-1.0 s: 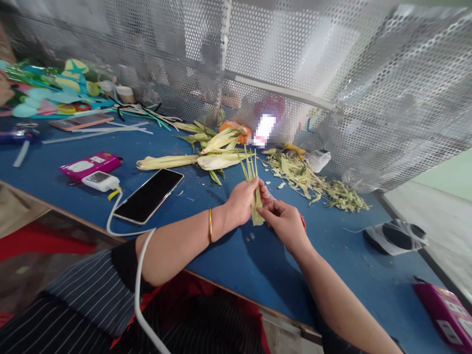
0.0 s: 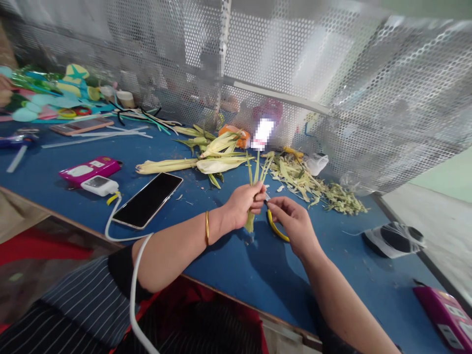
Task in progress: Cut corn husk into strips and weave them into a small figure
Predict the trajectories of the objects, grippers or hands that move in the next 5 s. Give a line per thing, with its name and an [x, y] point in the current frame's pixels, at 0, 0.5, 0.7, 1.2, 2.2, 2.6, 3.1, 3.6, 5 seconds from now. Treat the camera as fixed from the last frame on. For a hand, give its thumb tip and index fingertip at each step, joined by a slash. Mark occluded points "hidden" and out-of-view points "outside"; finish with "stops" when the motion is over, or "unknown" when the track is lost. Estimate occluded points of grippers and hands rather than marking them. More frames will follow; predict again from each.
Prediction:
bunch of corn husk strips: [254, 195] [285, 197] [292, 197] [286, 199] [268, 200] [257, 207] [254, 208] [250, 210] [242, 221]
black spool of white thread: [394, 240] [394, 240] [394, 240] [394, 240] [394, 240] [394, 240] [394, 240] [394, 240] [343, 206]
left hand: [265, 179]/[265, 192] [287, 198]/[275, 218] [286, 199]/[278, 219] [280, 201]/[276, 211] [271, 198]/[270, 211] [271, 202]/[274, 211] [272, 202]/[275, 212] [271, 202]/[274, 211] [268, 198]/[267, 201]
right hand: [266, 204]/[267, 207] [282, 195]/[277, 193] [287, 192]/[283, 201] [290, 193]/[289, 198] [326, 210]/[323, 209] [345, 225]/[344, 225] [345, 227]/[343, 229] [344, 219]/[340, 219] [342, 194]/[359, 190]

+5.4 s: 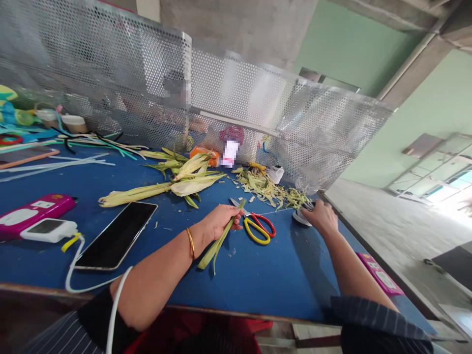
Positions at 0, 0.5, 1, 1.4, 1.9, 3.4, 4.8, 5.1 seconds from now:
bunch of corn husk strips: [222, 236] [219, 233] [221, 232] [221, 233] [220, 231] [231, 213] [210, 216] [230, 220]
red and yellow handled scissors: [253, 222] [253, 224] [304, 256] [290, 242] [279, 247] [289, 243] stops
left hand: [244, 210]/[243, 213] [236, 207]/[240, 210] [238, 207]/[241, 209] [238, 208]/[241, 210] [240, 206]/[242, 209] [241, 211]/[245, 219] [242, 219]/[242, 225] [252, 223]/[254, 228]
right hand: [302, 208]/[313, 202] [262, 233]/[255, 218] [305, 254]/[298, 258] [288, 233]/[282, 240] [281, 250]/[281, 239] [260, 209]/[257, 215] [250, 217]/[250, 225] [260, 208]/[262, 211]

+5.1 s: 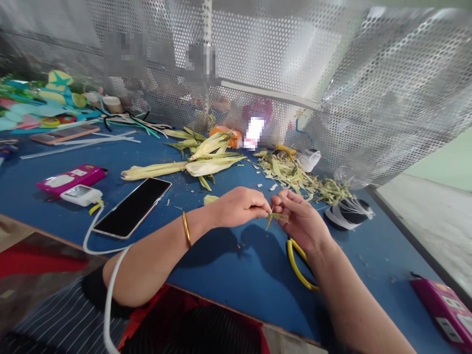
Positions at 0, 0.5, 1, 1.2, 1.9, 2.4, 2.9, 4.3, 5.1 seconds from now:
bunch of corn husk strips: [240, 206] [238, 201] [256, 195] [256, 193] [257, 191] [256, 189] [245, 208] [238, 203] [247, 203]
left hand: [266, 214]/[269, 220] [257, 194]/[263, 198] [257, 196]/[261, 199] [259, 194]/[263, 197] [259, 193]/[260, 195] [257, 192]/[258, 193] [267, 211]/[271, 212] [259, 198]/[264, 200] [252, 199]/[257, 203]
right hand: [278, 197]/[281, 202] [270, 199]/[273, 201] [268, 200]/[272, 203] [271, 198]/[274, 203] [276, 198]/[271, 205] [265, 203]/[263, 212] [273, 198]/[275, 205] [262, 205]/[262, 211] [267, 205]/[263, 214]

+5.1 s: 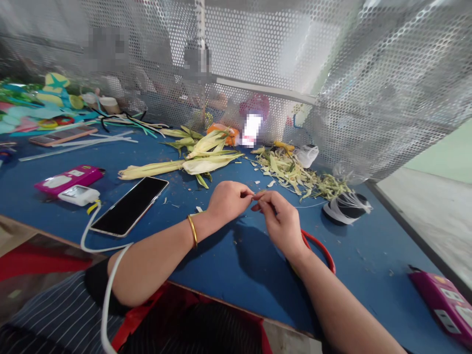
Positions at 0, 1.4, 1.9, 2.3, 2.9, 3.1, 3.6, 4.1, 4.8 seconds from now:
bunch of corn husk strips: [243, 200] [225, 253] [242, 261] [234, 259] [230, 265] [230, 269] [230, 267] stops
left hand: [249, 196]/[254, 199] [242, 212]/[241, 218] [244, 205]/[236, 213] [247, 203]/[242, 210] [246, 222]/[249, 218] [249, 221]/[249, 220] [250, 216]/[248, 217] [248, 213]/[245, 211] [242, 213]/[246, 216]
right hand: [262, 201]/[259, 211] [253, 211]/[253, 218] [251, 214]/[250, 220] [249, 214]/[252, 222] [247, 213]/[251, 220] [250, 206]/[250, 209] [252, 215]/[250, 218] [250, 221]/[249, 226] [253, 214]/[246, 213]

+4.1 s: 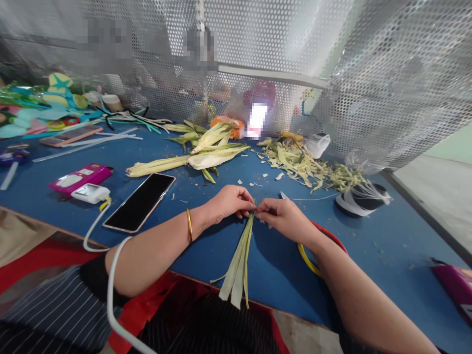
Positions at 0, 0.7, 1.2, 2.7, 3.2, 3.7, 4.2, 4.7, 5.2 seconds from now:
right hand: [258, 214]/[258, 219] [262, 207]/[255, 206] [261, 209]/[260, 214] [259, 214]/[259, 216] [260, 210]/[262, 216] [264, 213]/[262, 217] [260, 206]/[264, 211] [262, 200]/[257, 197] [261, 204]/[260, 210]

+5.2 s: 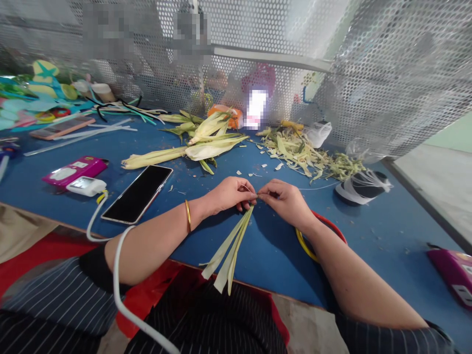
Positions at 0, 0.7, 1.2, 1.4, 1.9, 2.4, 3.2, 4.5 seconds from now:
left hand: [257, 196]/[256, 197] [254, 197]/[252, 194] [247, 193]/[253, 193] [249, 192]/[254, 193] [251, 192]/[255, 196] [249, 193]/[255, 195] [248, 192]/[255, 194] [253, 180]/[248, 189]
right hand: [259, 194]/[259, 200] [260, 195]/[256, 195] [262, 198]/[252, 193] [263, 197]/[252, 194] [261, 195]/[258, 200] [254, 196]/[257, 200] [258, 196]/[253, 189] [253, 199]/[258, 205]

